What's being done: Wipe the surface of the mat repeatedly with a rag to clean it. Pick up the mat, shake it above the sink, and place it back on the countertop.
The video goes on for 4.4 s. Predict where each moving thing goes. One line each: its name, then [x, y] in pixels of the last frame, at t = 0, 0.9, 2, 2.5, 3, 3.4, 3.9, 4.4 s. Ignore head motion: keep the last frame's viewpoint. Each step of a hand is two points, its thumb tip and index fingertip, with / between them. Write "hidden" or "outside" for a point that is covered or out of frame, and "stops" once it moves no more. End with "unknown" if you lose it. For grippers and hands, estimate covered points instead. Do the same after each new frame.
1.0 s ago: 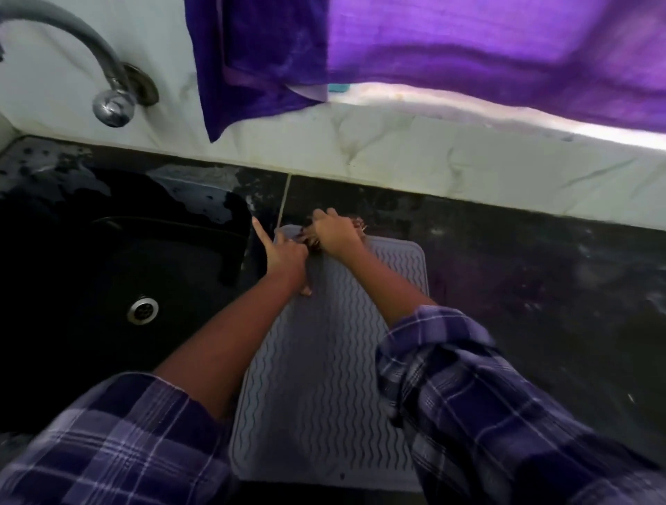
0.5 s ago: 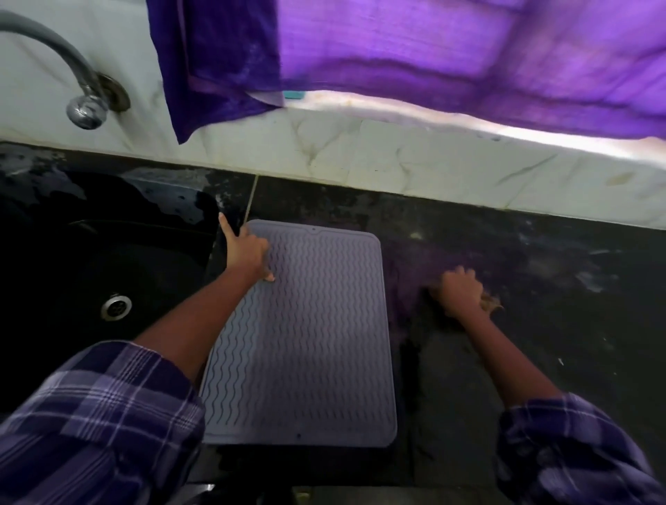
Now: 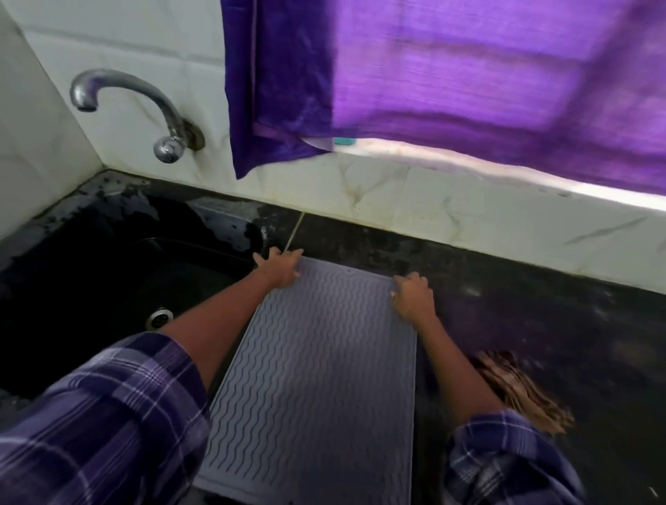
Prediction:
gray ribbed silicone mat: [325, 370] [246, 323] outside outside outside outside [211, 350] [322, 376]
left hand: [297, 275]/[298, 252] [136, 155]/[126, 160] outside outside outside outside [35, 34]/outside [233, 228]/[242, 212]
right hand: [393, 289]/[397, 279] [274, 136]/[278, 127] [67, 111]/[78, 112] [72, 131]/[80, 129] [85, 122]/[92, 120] outside [629, 38]/outside [393, 248]/[403, 230]

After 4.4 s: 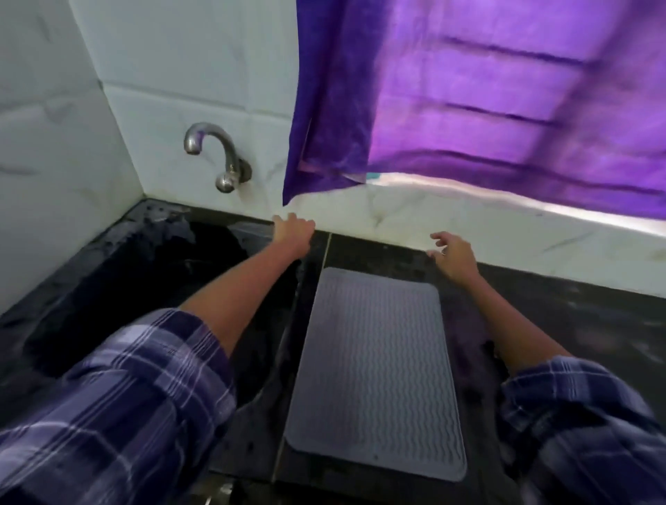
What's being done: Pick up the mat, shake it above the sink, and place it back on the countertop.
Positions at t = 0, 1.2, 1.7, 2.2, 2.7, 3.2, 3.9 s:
left hand: [305, 244]/[307, 231] [310, 432]/[319, 417] [306, 432]/[319, 418] [306, 339]/[305, 334] [329, 264]/[323, 263] [325, 267]/[316, 267] [346, 324]/[345, 309]
right hand: [429, 255]/[433, 242] [453, 467]/[445, 453] [452, 475]/[443, 460] [444, 372]/[450, 380] [427, 284]/[429, 281] [421, 283]/[426, 285] [411, 329]/[417, 320]

